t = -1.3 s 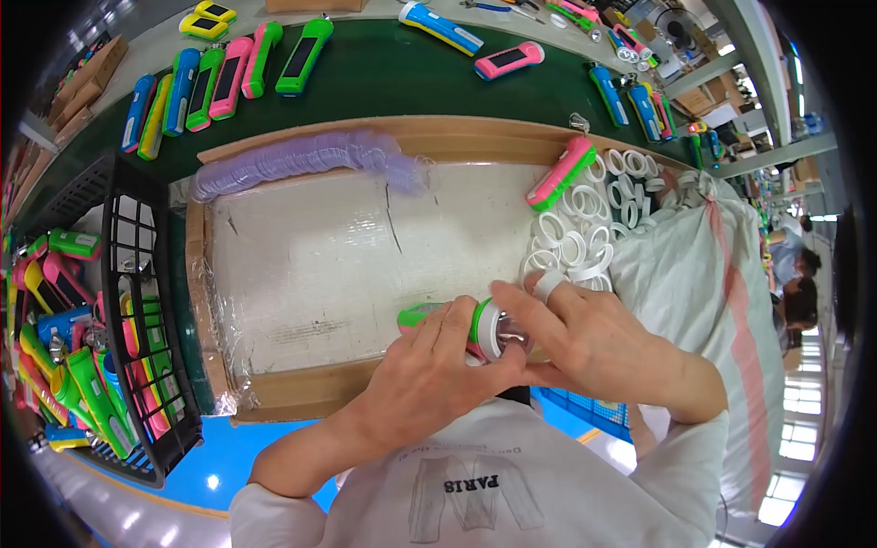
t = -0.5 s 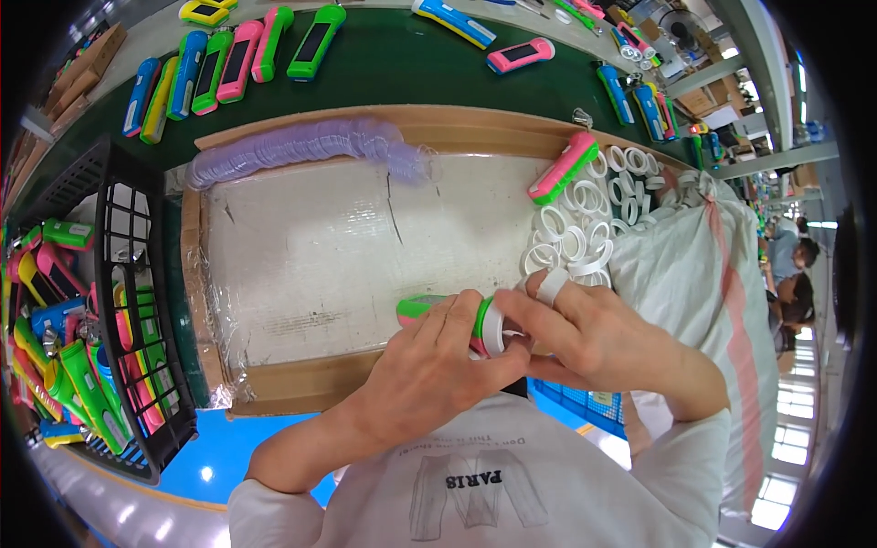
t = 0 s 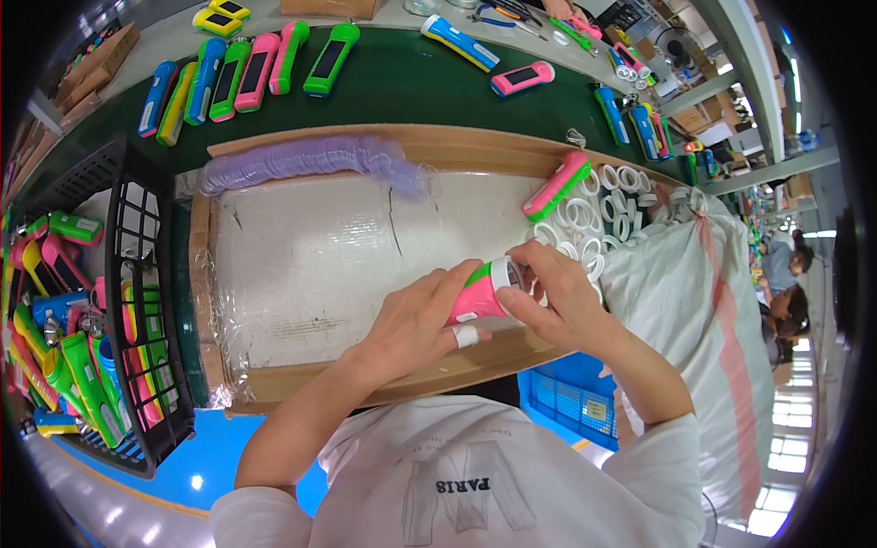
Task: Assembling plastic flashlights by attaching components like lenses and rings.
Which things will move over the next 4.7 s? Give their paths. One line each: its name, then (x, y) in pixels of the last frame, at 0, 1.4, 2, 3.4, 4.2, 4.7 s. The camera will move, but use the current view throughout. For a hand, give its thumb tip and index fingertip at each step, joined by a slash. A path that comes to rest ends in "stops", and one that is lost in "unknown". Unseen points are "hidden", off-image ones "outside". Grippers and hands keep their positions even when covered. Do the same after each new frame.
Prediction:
green and pink flashlight: (473, 295) (512, 469) (514, 382) (415, 305) (516, 457) (502, 307)
white plastic ring: (508, 284) (562, 468) (564, 380) (479, 296) hidden hidden
left hand: (478, 330)/(477, 265) (499, 514)/(524, 460) (502, 418)/(508, 361) (434, 316)/(438, 277) (509, 473)/(534, 420) (465, 324)/(501, 276)
right hand: (499, 302)/(513, 265) (559, 489)/(561, 482) (557, 367)/(556, 350) (476, 244)/(443, 250) (559, 494)/(535, 480) (525, 266)/(505, 249)

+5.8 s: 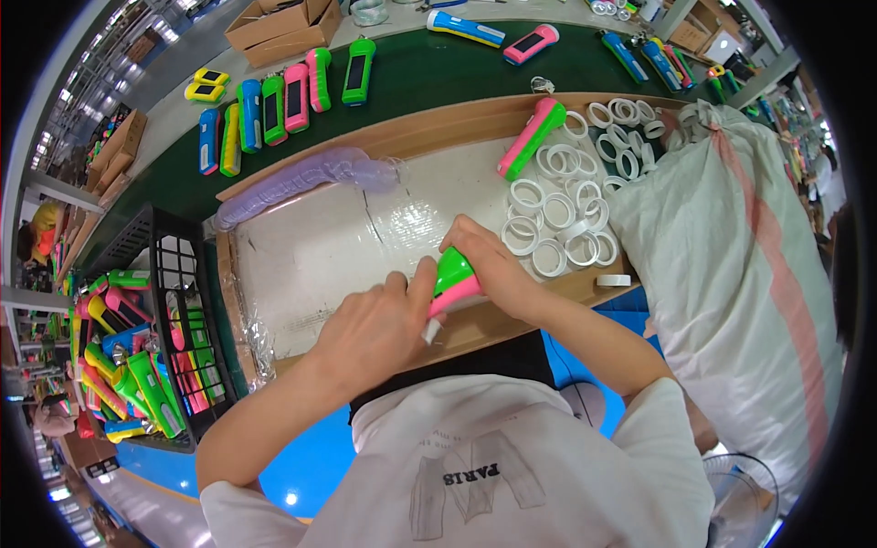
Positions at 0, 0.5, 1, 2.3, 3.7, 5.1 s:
green and pink flashlight: (447, 284) (431, 281) (447, 244) (411, 271) (392, 239) (400, 259)
white plastic ring: hidden hidden hidden (441, 208) (423, 224) (442, 252)
left hand: (422, 329)/(424, 273) (399, 331)/(405, 257) (412, 311)/(422, 234) (431, 327)/(430, 278) (423, 265)/(393, 202) (444, 285)/(449, 262)
right hand: (454, 250)/(449, 256) (460, 234)/(457, 236) (470, 220)/(470, 219) (433, 216)/(419, 212) (419, 261)/(416, 218) (463, 295)/(432, 232)

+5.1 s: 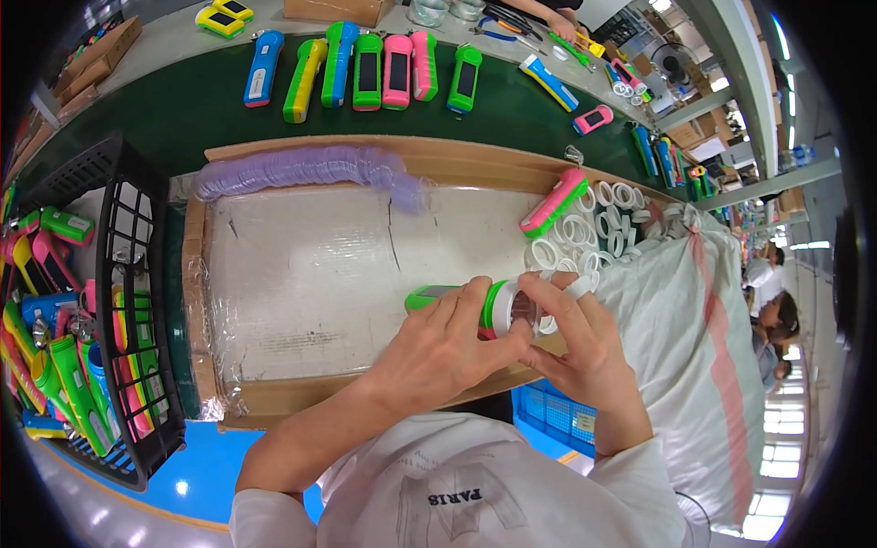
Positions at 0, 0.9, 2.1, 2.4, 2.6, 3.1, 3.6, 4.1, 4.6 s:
green and pink flashlight: (459, 303) (457, 309) (457, 308) (468, 291) (477, 273) (483, 268) (542, 98) (592, 96) (592, 96)
pink and green flashlight: (554, 203) (554, 203) (554, 203) (554, 203) (554, 203) (554, 203) (550, 201) (507, 234) (455, 252)
white plastic ring: (514, 308) (516, 320) (515, 314) (518, 293) (514, 260) (547, 174) (565, 114) (575, 75) (575, 75)
left hand: (494, 337)/(518, 320) (500, 350)/(515, 335) (502, 348)/(505, 336) (495, 325)/(509, 310) (495, 308)/(488, 237) (492, 305)/(484, 268) (553, 101)/(521, 72) (537, 203)/(531, 169) (469, 279)/(450, 205)
right hand: (516, 351)/(521, 290) (523, 358)/(523, 295) (524, 351)/(525, 295) (511, 323)/(526, 265) (502, 279)/(522, 243) (510, 224)/(499, 223) (543, 199)/(548, 193) (548, 229)/(552, 197) (489, 248)/(494, 227)

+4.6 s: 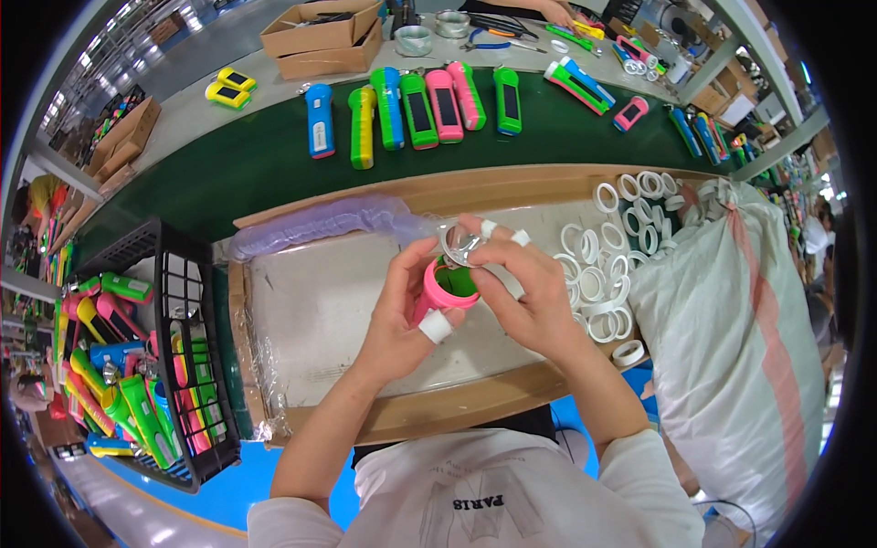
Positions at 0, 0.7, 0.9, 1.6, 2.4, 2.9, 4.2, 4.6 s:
pink and green flashlight: (444, 288) (448, 342) (459, 337) (452, 323) (452, 317) (461, 319) (493, 342) (487, 341)
white plastic ring: hidden hidden hidden hidden (533, 265) (482, 311) (514, 341) (504, 344)
clear plastic lens: hidden hidden (449, 233) (467, 319) (468, 313) (482, 312) (516, 342) (508, 344)
left hand: (462, 311)/(437, 243) (459, 365)/(470, 319) (469, 366)/(484, 317) (469, 353)/(454, 291) (469, 337)/(460, 288) (465, 347)/(458, 288) (486, 367)/(516, 352) (485, 369)/(514, 353)
right hand: (478, 279)/(474, 260) (457, 256)/(460, 227) (453, 252)/(457, 231) (470, 352)/(465, 321) (539, 294)/(542, 291) (461, 359)/(480, 314) (521, 376)/(512, 319) (510, 375)/(508, 312)

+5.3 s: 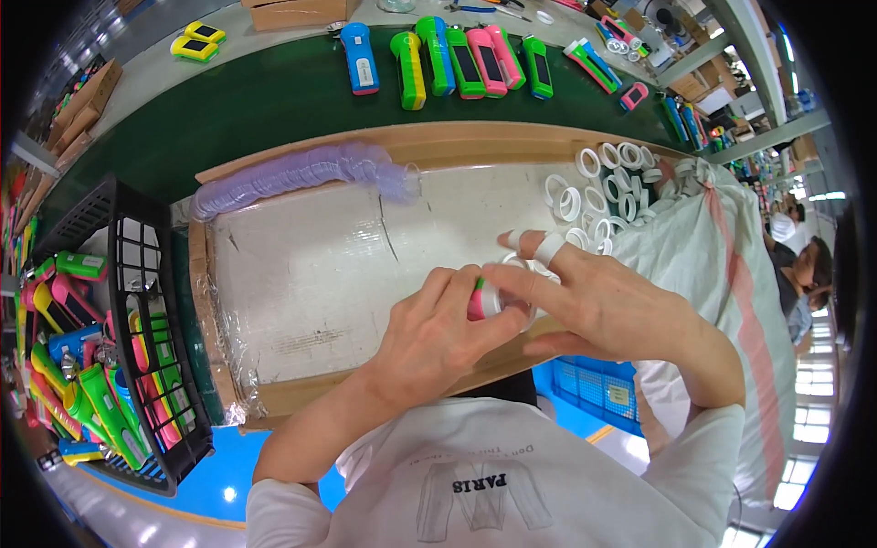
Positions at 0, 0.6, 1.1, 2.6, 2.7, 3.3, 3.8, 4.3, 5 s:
pink and green flashlight: (484, 299) (482, 264) (483, 243) (601, 119) stops
blue and pink flashlight: (359, 58) (359, 58) (359, 58) (421, 64) (441, 61) (535, 109) (498, 222) (490, 255) (470, 258)
yellow and green flashlight: (408, 70) (408, 70) (408, 70) (443, 85) (453, 92) (503, 187) (488, 158) stops
blue and green flashlight: (436, 55) (436, 55) (436, 55) (468, 53) (472, 67) (530, 159) (551, 199) stops
green flashlight with solar panel: (465, 63) (465, 63) (465, 63) hidden hidden (530, 123) (540, 136) stops
white plastic ring: (504, 296) (515, 258) hidden (584, 114) stops
clear plastic lens: (512, 277) (513, 257) hidden hidden hidden hidden hidden hidden hidden
left hand: (488, 326)/(520, 310) (484, 296)/(509, 259) (488, 265)/(459, 239) (426, 75)/(398, 63) (452, 66)/(437, 70) (533, 161)/(491, 110) (488, 272)/(457, 202) (484, 303)/(465, 230) (478, 300)/(450, 223)
right hand: (525, 336)/(514, 274) (498, 285)/(502, 229) (480, 211)/(485, 210) (443, 67)/(481, 58) (446, 59)/(489, 54) (523, 133)/(530, 126) (542, 254)/(533, 216) (484, 250)/(491, 191) (471, 307)/(474, 276)

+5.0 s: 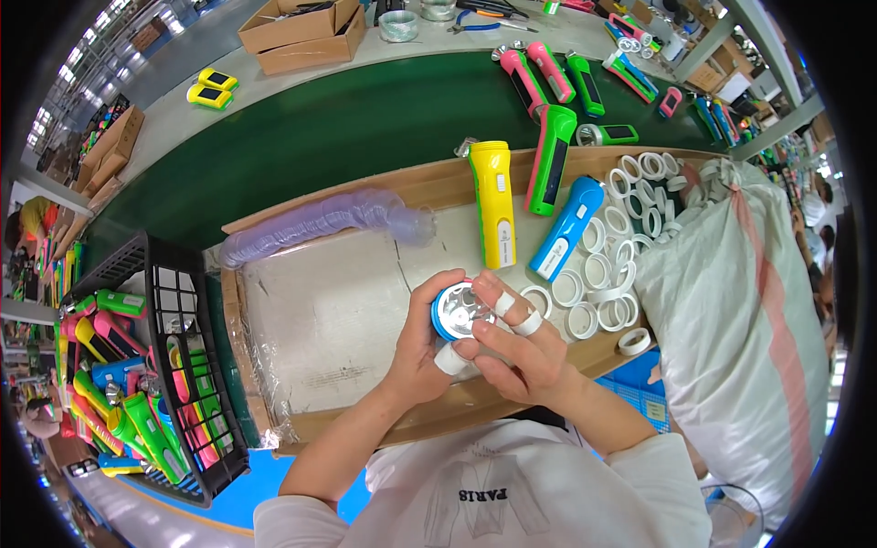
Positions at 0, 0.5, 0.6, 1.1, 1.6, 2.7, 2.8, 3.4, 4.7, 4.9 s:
blue and pink flashlight: (456, 314) (440, 323) (445, 330) (442, 317) (451, 325) (484, 335) (492, 341) (492, 346) (500, 345) (502, 347)
white plastic ring: (534, 303) (534, 303) (534, 303) (534, 303) (529, 309) (507, 331) (515, 339) (532, 340) (539, 344) (538, 345)
clear plastic lens: hidden (431, 230) (428, 230) (456, 315) (461, 319) (508, 330) (517, 338) (536, 341) (545, 345) (545, 345)
left hand: (479, 344)/(452, 269) (455, 355)/(439, 293) (464, 361)/(448, 301) (462, 342)/(442, 285) (467, 349)/(444, 289) (488, 362)/(505, 323) (498, 368)/(524, 345) (517, 371)/(538, 352) (531, 382)/(541, 358) (529, 377)/(543, 358)
right hand: (473, 350)/(472, 323) (434, 243)/(433, 218) (433, 246)/(432, 221) (474, 341)/(469, 301) (505, 343)/(514, 300) (494, 380)/(520, 332) (499, 383)/(529, 335) (542, 381)/(533, 310) (544, 379)/(543, 309) (537, 386)/(542, 321)

